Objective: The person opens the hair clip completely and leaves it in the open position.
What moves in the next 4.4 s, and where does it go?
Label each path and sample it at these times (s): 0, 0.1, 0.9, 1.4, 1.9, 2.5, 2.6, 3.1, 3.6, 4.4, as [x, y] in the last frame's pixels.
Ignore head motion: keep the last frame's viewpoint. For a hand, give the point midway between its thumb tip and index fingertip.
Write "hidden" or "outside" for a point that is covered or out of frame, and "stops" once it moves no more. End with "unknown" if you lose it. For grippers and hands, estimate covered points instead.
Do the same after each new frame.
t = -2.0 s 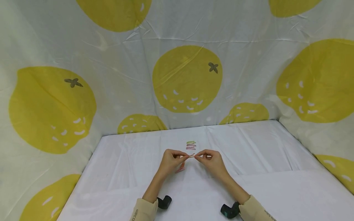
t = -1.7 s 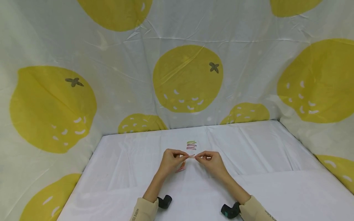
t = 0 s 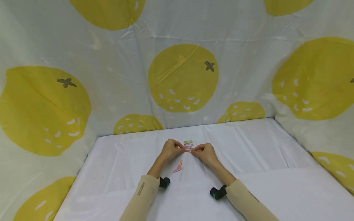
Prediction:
pink hair clip: [178, 170] [178, 170] [178, 170] [179, 170] [179, 171] [180, 172] [180, 172] [181, 167] [183, 161] [183, 158]
left hand: [180, 151] [180, 150] [175, 167] [173, 174] [172, 174] [173, 174] [173, 173] [174, 168] [174, 163] [176, 160]
right hand: [189, 153] [188, 152] [187, 163] [179, 170] [179, 173] [180, 173] [180, 173] [180, 169] [180, 163] [182, 158]

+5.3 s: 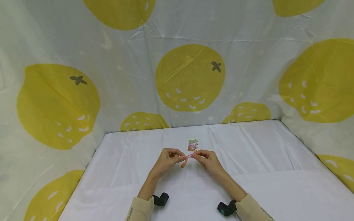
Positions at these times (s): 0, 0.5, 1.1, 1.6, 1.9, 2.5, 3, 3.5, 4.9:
left hand: [183, 159] [182, 160] [184, 158] [183, 157] [183, 157] [184, 160] [184, 160] [183, 159] [184, 152]

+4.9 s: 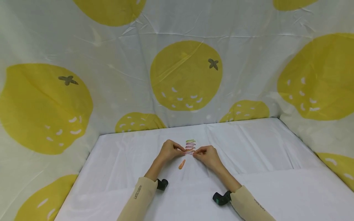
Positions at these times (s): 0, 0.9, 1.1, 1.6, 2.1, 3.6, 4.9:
orange hair clip: [182, 165] [182, 165] [182, 165] [184, 164] [186, 169] [187, 162] [188, 159]
left hand: [181, 153] [176, 168] [176, 168] [176, 168] [177, 170] [181, 164] [181, 161]
right hand: [190, 155] [193, 162] [193, 163] [191, 165] [186, 170] [186, 162] [187, 160]

